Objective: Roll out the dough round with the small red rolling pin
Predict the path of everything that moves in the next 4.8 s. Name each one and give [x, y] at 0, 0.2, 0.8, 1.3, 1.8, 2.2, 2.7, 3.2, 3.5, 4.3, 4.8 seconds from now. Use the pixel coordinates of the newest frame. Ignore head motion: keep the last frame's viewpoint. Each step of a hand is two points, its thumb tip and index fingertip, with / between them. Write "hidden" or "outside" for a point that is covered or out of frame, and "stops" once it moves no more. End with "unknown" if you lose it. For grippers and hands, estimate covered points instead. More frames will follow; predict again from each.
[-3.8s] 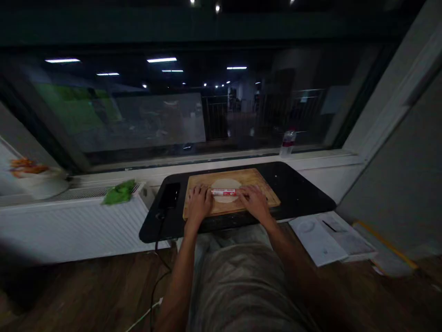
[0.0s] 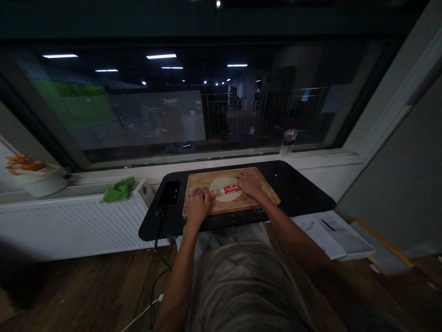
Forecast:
small rolling pin with red label: [225, 190] [225, 191] [228, 197] [229, 198] [226, 193] [228, 196] [229, 197] [229, 197] [226, 195] [227, 177] [232, 174]
left hand: [206, 191]/[210, 191] [208, 195]/[211, 195] [214, 201]/[216, 199] [215, 201]/[218, 199] [210, 194]/[212, 194] [213, 197]/[215, 198] [215, 198]/[216, 200] [215, 199]/[217, 198] [210, 194]/[211, 194] [206, 189]/[203, 187] [223, 192]/[214, 182]

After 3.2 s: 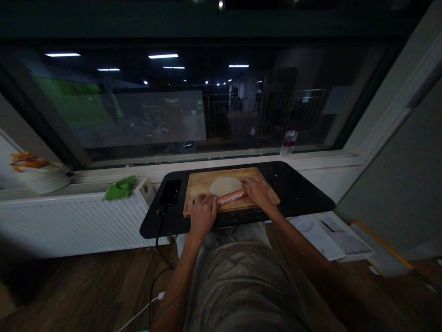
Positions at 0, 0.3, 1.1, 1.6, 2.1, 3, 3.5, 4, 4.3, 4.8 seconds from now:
small rolling pin with red label: [229, 196] [227, 195] [227, 177] [232, 174] [233, 174] [233, 173] [227, 178] [226, 189] stops
left hand: [215, 199]/[217, 198] [211, 194]/[212, 193] [206, 189]/[203, 186] [223, 192]/[214, 182] [222, 183]/[214, 185] [208, 185]/[214, 174] [206, 172]/[205, 169] [206, 182]/[212, 181] stops
right hand: [246, 183]/[240, 179] [239, 194]/[234, 188] [242, 184]/[239, 177] [246, 182]/[244, 176] [246, 182]/[244, 176] [246, 182]/[245, 176] [243, 185]/[241, 178] [241, 182]/[240, 184] [241, 178]/[240, 180] [245, 188]/[244, 190]

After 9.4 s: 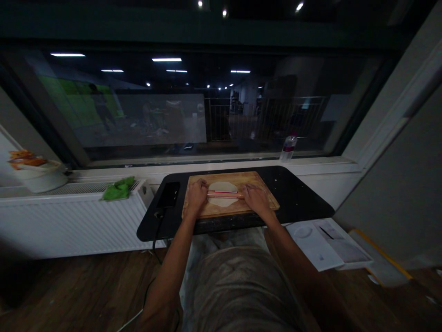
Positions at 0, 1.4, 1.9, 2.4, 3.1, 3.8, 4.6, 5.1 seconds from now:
left hand: [202, 186]/[207, 183] [202, 186]/[208, 184] [201, 188]/[208, 184] [204, 195]/[210, 194] [203, 196]/[208, 193] [206, 204]/[212, 202] [204, 207]/[210, 203] [205, 210]/[211, 206]
right hand: [244, 186]/[243, 189] [251, 199]/[244, 195] [238, 184]/[232, 179] [237, 184]/[232, 180] [238, 184]/[236, 185] stops

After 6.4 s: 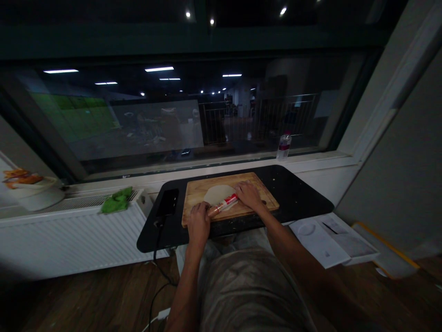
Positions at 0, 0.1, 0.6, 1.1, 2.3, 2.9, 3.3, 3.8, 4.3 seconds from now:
left hand: [202, 213]/[211, 209] [202, 212]/[210, 207] [202, 211]/[210, 204] [202, 210]/[209, 203] [202, 208]/[210, 205] [202, 208]/[210, 206] [204, 207]/[210, 205] [207, 204]/[210, 204] [207, 199]/[209, 201]

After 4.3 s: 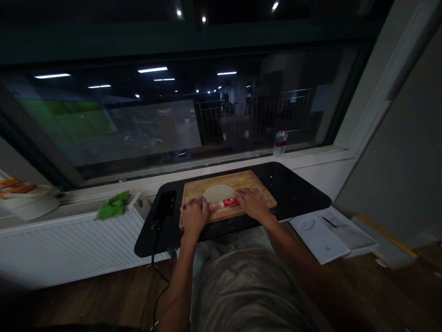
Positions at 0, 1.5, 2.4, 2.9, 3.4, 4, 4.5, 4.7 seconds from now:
small rolling pin with red label: [223, 204] [223, 196] [223, 194] [224, 198] stops
right hand: [237, 193]/[235, 195] [227, 184]/[229, 187] [216, 187]/[218, 189] [221, 191]/[220, 191] [222, 196]/[222, 191] [220, 187]/[221, 189] [223, 195]/[223, 193] [221, 191]/[222, 191]

